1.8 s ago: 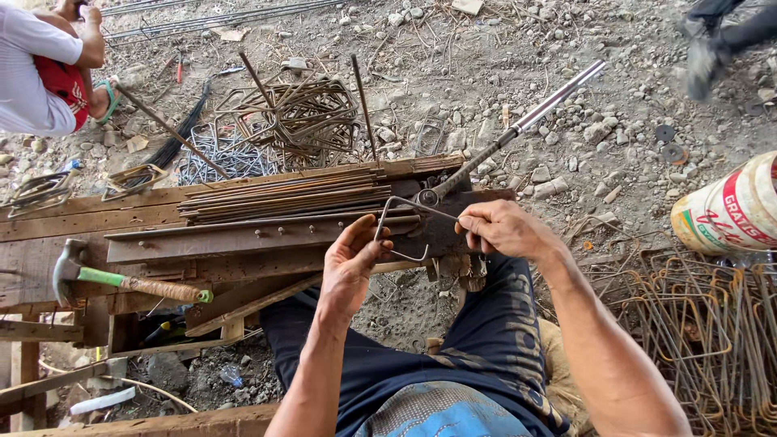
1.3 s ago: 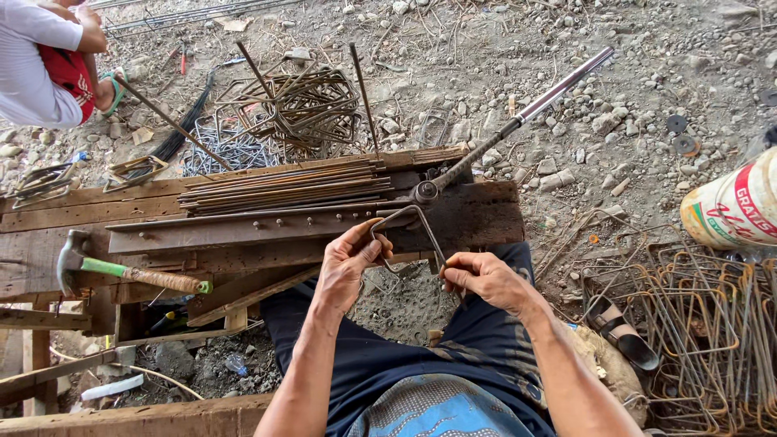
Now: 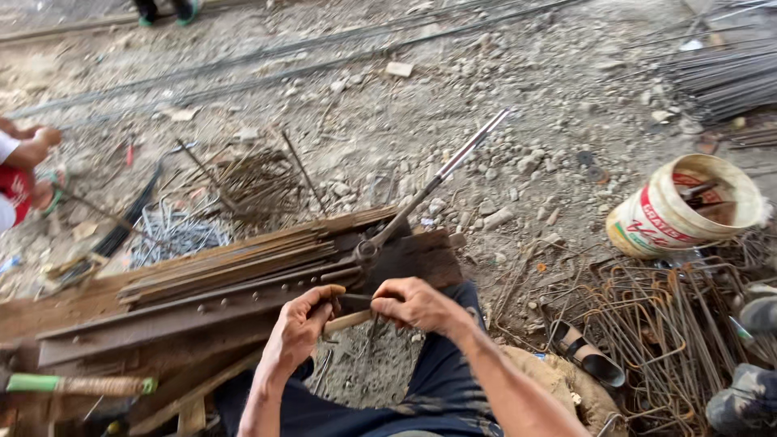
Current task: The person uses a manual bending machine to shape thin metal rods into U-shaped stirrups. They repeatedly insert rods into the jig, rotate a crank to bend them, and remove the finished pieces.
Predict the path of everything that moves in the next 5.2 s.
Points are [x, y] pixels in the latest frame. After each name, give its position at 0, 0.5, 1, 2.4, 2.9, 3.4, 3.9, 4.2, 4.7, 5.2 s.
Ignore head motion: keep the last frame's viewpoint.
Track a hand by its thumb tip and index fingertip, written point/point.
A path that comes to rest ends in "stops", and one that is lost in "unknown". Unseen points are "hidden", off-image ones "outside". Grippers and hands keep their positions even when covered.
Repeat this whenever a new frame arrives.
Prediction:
bent steel rod stirrup: [354, 306] [356, 287] [344, 293] [351, 294] [348, 296] [348, 297] [349, 298] [324, 272] [340, 285] [361, 289]
long metal bender lever: [435, 185] [435, 185] [435, 185] [493, 248] [500, 303] [502, 317] [503, 303] [502, 285] [406, 209] [406, 209]
left hand: [332, 306]/[346, 291] [341, 329]/[338, 309] [323, 314]/[327, 318] [313, 324]/[328, 319] [328, 317]/[325, 322] [326, 318]/[324, 322] [329, 323]/[327, 320] [308, 283]/[307, 284] [370, 299]/[374, 299] [363, 354]/[363, 335]
right hand: [372, 309]/[372, 309] [372, 294]/[373, 308] [360, 286]/[361, 303] [513, 254]/[530, 255] [530, 308]/[546, 323] [528, 327]/[546, 333] [527, 312]/[544, 315] [525, 292]/[540, 292] [384, 343]/[375, 331] [423, 290]/[420, 306]

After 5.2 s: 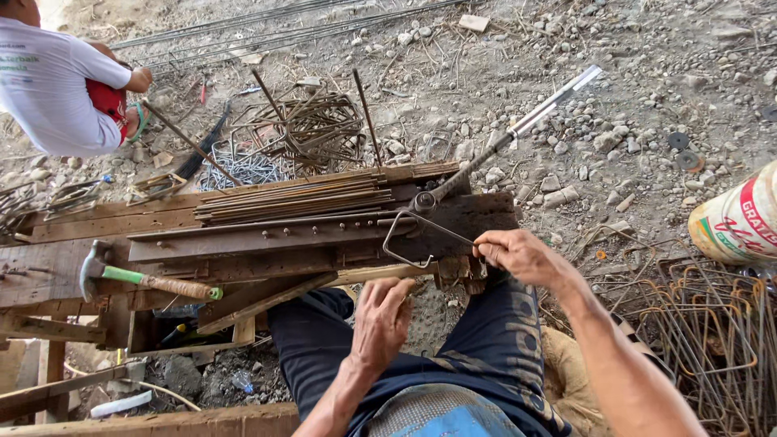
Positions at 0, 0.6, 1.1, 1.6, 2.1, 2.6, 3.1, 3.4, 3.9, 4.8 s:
bent steel rod stirrup: [419, 237] [399, 224] [401, 224] [400, 224] [400, 223] [398, 227] stops
long metal bender lever: [507, 137] [507, 137] [507, 137] [507, 137] [515, 131] [522, 141] [565, 225] [569, 284] [563, 284] [561, 261]
left hand: [414, 298]/[416, 280] [404, 265]/[418, 248] [411, 262]/[417, 243] [409, 260]/[418, 245] [410, 261]/[417, 246] [411, 261]/[408, 267] [418, 260]/[408, 269] [420, 263]/[412, 266] [421, 262]/[411, 265] [384, 236]/[400, 224]
right hand: [483, 247]/[477, 263] [450, 213]/[457, 225] [450, 213]/[454, 224] [463, 184]/[463, 182] [528, 153]/[525, 150] [534, 162]/[531, 160] [571, 235]/[572, 239] [564, 279]/[572, 286] [560, 278]/[569, 288] [554, 260]/[574, 271]

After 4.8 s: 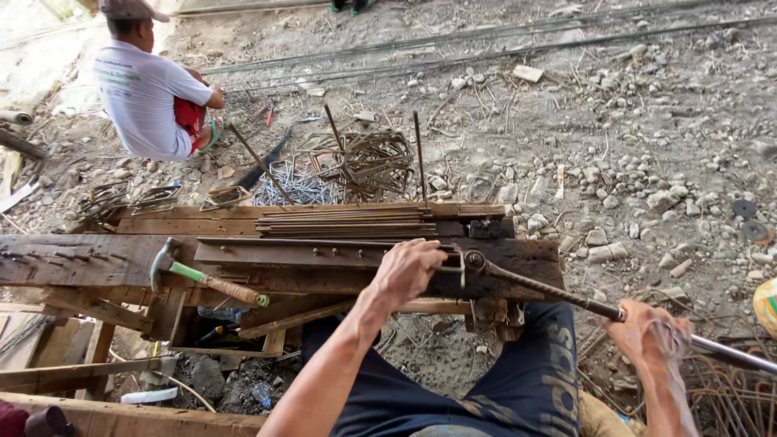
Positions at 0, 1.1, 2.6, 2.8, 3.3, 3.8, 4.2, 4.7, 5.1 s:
long metal bender lever: [613, 313] [612, 295] [556, 197] [559, 193] [571, 208] [614, 301] [612, 308] [598, 355] [606, 343]
left hand: [430, 265]/[447, 256] [467, 299]/[460, 265] [452, 295]/[460, 264] [457, 293]/[460, 262] [463, 294]/[460, 266] [468, 290]/[465, 264] [467, 284]/[465, 264] [465, 278]/[463, 258] [465, 284]/[463, 269]
right hand: [601, 315]/[623, 330] [602, 292]/[622, 312] [565, 188]/[566, 198] [584, 169]/[581, 172] [576, 196]/[572, 198] [606, 302]/[618, 312] [609, 313]/[623, 326] [594, 361]/[610, 379] [593, 342]/[620, 365]

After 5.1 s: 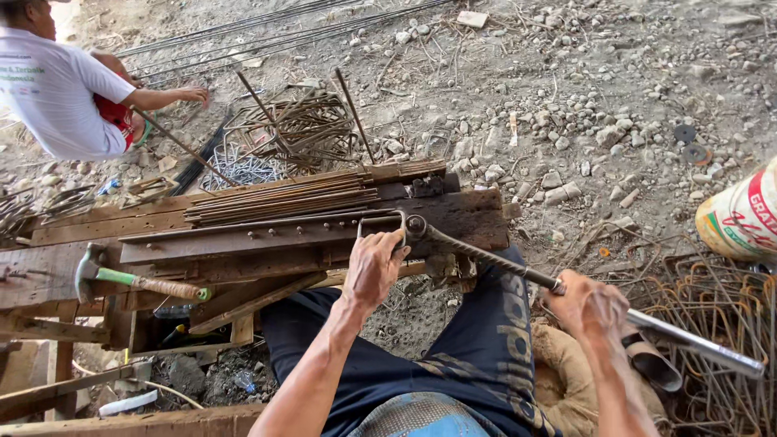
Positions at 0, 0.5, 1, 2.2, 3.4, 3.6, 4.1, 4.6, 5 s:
bent steel rod stirrup: [382, 229] [384, 223] [380, 194] [143, 193] stops
long metal bender lever: [551, 284] [551, 265] [551, 261] [549, 256] [546, 247] [546, 219] [525, 167] [499, 147] [498, 144]
thin steel rod: hidden hidden hidden hidden [276, 192] [298, 210] [317, 223] stops
left hand: [407, 249]/[404, 234] [405, 231]/[403, 221] [362, 185]/[365, 181] [209, 188]/[207, 180] [268, 198]/[270, 196] [291, 213]/[293, 207] [312, 224]/[312, 220] [306, 223]/[310, 228] [305, 229]/[314, 227]
right hand: [541, 285]/[567, 302] [548, 269]/[571, 283] [552, 270]/[573, 280] [554, 267]/[573, 275] [551, 249]/[568, 264] [548, 227]/[563, 227] [537, 167]/[539, 174] [535, 137]/[537, 143] [513, 146]/[507, 146]

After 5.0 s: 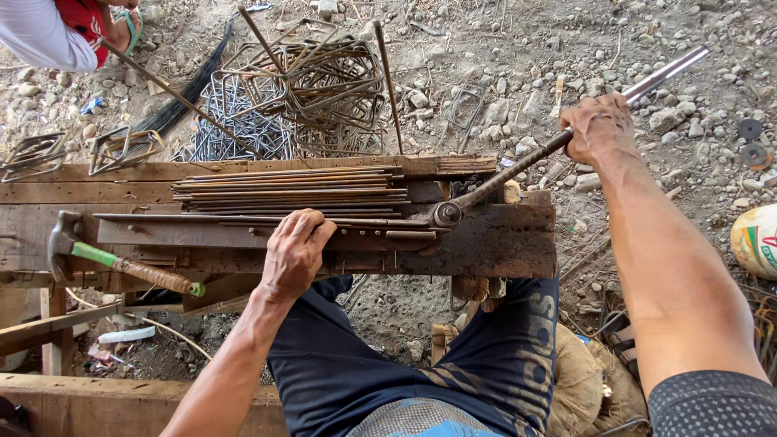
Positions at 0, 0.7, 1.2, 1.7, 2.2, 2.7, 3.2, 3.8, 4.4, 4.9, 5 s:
long metal bender lever: [563, 140] [593, 176] [620, 413] [625, 370] [634, 286] hidden hidden hidden hidden hidden hidden
thin steel rod: [330, 223] [331, 229] [329, 226] [327, 221] [362, 228] [485, 249] [539, 206] [500, 227] [462, 233] stops
left hand: [321, 230]/[332, 227] [325, 228]/[332, 219] [333, 231]/[334, 216] [332, 224]/[324, 225] [335, 239]/[336, 243] [470, 290]/[479, 279] [437, 307]/[446, 304] [367, 283]/[373, 275] [385, 244]/[385, 230] stops
right hand: [575, 138]/[566, 136] [589, 169]/[585, 149] [582, 317]/[613, 332] [602, 303]/[618, 301] [609, 257]/[624, 213] [503, 312]/[496, 294] [577, 269]/[572, 258] [564, 280]/[559, 280] [539, 243]/[542, 255] [532, 247]/[534, 255] [533, 246]/[535, 254]

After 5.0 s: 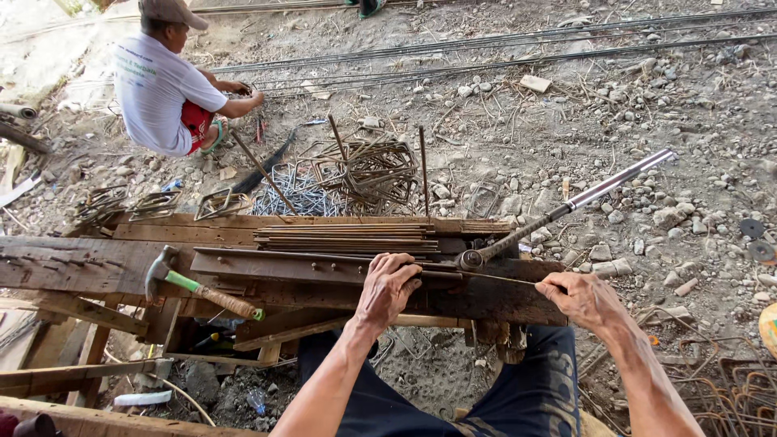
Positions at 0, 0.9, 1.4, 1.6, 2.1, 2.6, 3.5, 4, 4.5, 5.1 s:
long metal bender lever: [563, 210] [555, 214] [574, 219] [580, 228] [621, 309] [610, 387] [621, 339] [621, 343] [619, 339] [606, 322]
thin steel rod: [481, 276] [506, 276] [516, 275] [514, 284] [492, 348] [452, 341] [468, 343] [410, 332] [409, 326] [433, 308]
left hand: [420, 282]/[421, 270] [421, 278]/[420, 268] [419, 277]/[421, 266] [419, 277]/[420, 267] [451, 354]/[447, 323] [447, 397]/[458, 388] [475, 395]/[482, 396] [424, 420]/[420, 428] [432, 408]/[431, 418] [459, 394]/[459, 401]
right hand: [541, 286]/[544, 296] [570, 230]/[559, 212] [581, 220]/[569, 203] [593, 232]/[586, 223] [619, 315]/[639, 328] [603, 393]/[625, 402] [611, 338]/[632, 349] [613, 342]/[633, 358] [608, 339]/[622, 343] [440, 358]/[438, 335]

